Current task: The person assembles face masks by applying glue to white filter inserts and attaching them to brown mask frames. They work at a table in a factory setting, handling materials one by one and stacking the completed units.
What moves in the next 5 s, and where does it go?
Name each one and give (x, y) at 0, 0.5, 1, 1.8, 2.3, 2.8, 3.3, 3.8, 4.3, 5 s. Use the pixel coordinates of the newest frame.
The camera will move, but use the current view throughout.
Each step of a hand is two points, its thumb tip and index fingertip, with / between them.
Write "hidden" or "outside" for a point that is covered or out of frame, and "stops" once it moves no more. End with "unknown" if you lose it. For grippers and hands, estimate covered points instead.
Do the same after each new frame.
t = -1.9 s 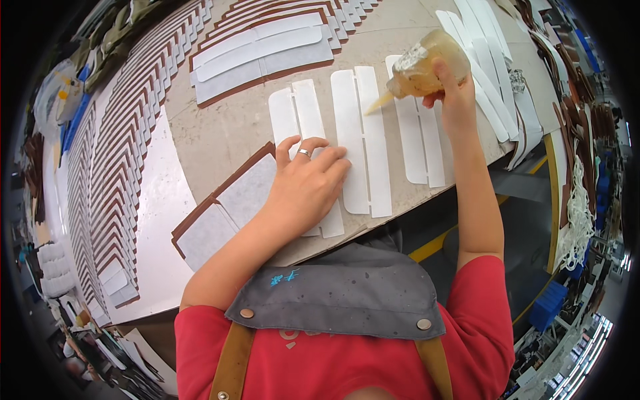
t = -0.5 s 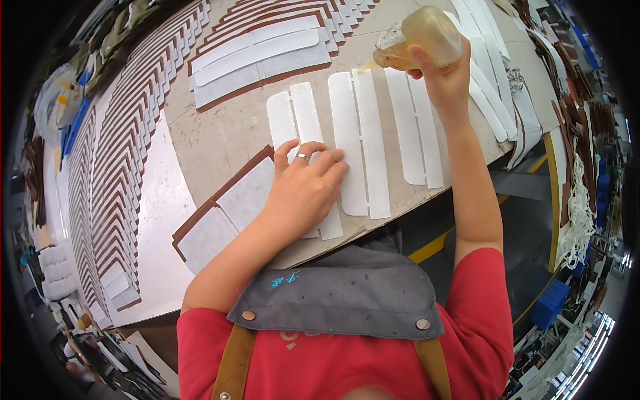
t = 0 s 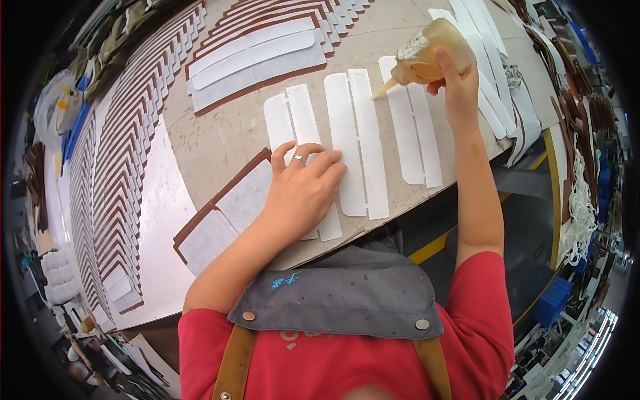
glue squeeze bottle: (430, 56) (437, 125) (479, 68) (462, 64) (469, 124) (465, 40) (471, 71) (485, 154) (486, 91) (474, 56)
left hand: (333, 179)/(339, 169) (330, 179)/(337, 170) (345, 171)/(348, 161) (387, 177)/(394, 162) stops
right hand: (435, 50)/(441, 48) (447, 122)/(443, 109) (499, 71)/(475, 60) (470, 56)/(462, 58) (482, 120)/(473, 105) (469, 39)/(465, 38) (474, 68)/(475, 64) (479, 184)/(492, 121) (491, 94)/(496, 80) (473, 58)/(484, 52)

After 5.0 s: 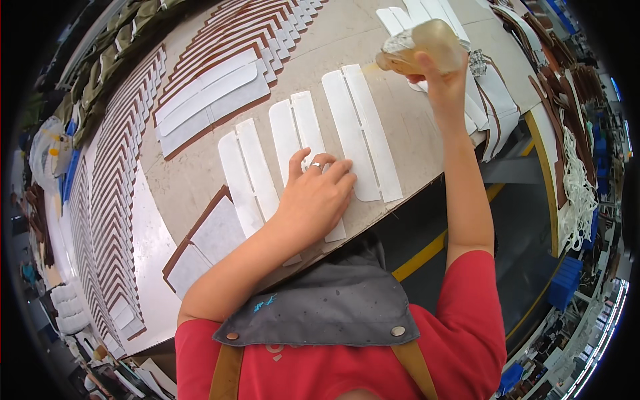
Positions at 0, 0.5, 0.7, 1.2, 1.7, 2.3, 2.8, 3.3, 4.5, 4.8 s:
glue squeeze bottle: (418, 50) (414, 40) (424, 55) (447, 118) (501, 121) (428, 124) stops
white slotted insert: (362, 132) (362, 132) (362, 132) (362, 132) (361, 122) (220, 185) (116, 262) (118, 288) (188, 264) (188, 266)
brown-edged panel with gray lining: (205, 245) (205, 245) (205, 245) (205, 245) (205, 245) (205, 245) (205, 245) (184, 284) (195, 285) (195, 285)
stack of brown-edged panels: hidden hidden hidden hidden hidden hidden (176, 254) (173, 231) (142, 261) (142, 261)
left hand: (343, 193)/(348, 179) (343, 193)/(349, 180) (344, 194)/(347, 181) (358, 198)/(355, 182) (359, 176)/(362, 173) (152, 236)/(142, 215) (121, 306)/(112, 295) (120, 330)/(113, 326) (175, 295)/(161, 292) (174, 297)/(165, 286)
right hand: (417, 53)/(434, 43) (412, 40)/(429, 32) (425, 52)/(437, 48) (452, 116)/(456, 101) (524, 117)/(486, 95) (328, 159)/(318, 121) (203, 259)/(182, 246) (173, 271)/(165, 264) (239, 253)/(221, 232) (237, 254)/(217, 237)

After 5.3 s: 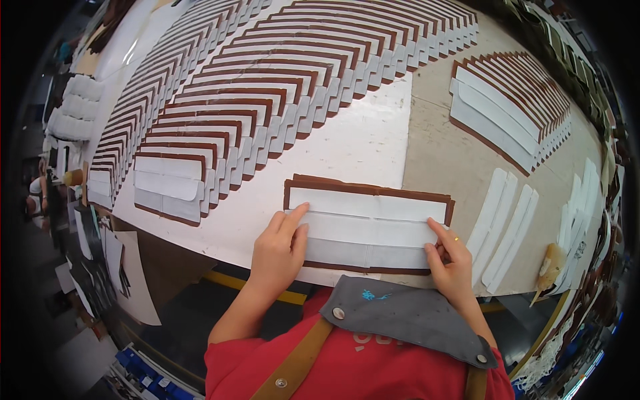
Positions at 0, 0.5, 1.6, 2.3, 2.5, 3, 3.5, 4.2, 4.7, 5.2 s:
white slotted insert: (368, 219) (372, 218) (375, 217) (378, 219) (379, 218) (375, 227) (460, 173) (505, 120) stops
white slotted insert: (491, 220) (491, 220) (491, 220) (491, 220) (491, 220) (491, 220) (491, 220) (491, 220) (482, 241) (505, 257)
brown-edged panel with gray lining: (366, 246) (366, 246) (366, 246) (372, 247) (371, 246) (369, 246) (433, 189) (494, 132) (496, 132) (500, 140)
left hand: (302, 228)/(305, 206) (297, 225)/(300, 203) (351, 239)/(364, 214) (352, 240)/(375, 223) (351, 242)/(372, 219) (299, 210)/(278, 173) (340, 130)/(327, 91) (430, 74)/(422, 51) (438, 75)/(426, 51) (433, 75)/(427, 47)
right hand: (428, 247)/(430, 220) (423, 248)/(429, 217) (393, 205)/(392, 190) (390, 197)/(387, 187) (388, 197)/(388, 188) (395, 204)/(392, 190) (487, 172)/(484, 163) (530, 141)/(535, 137) (480, 186)/(485, 184) (525, 208)/(525, 205)

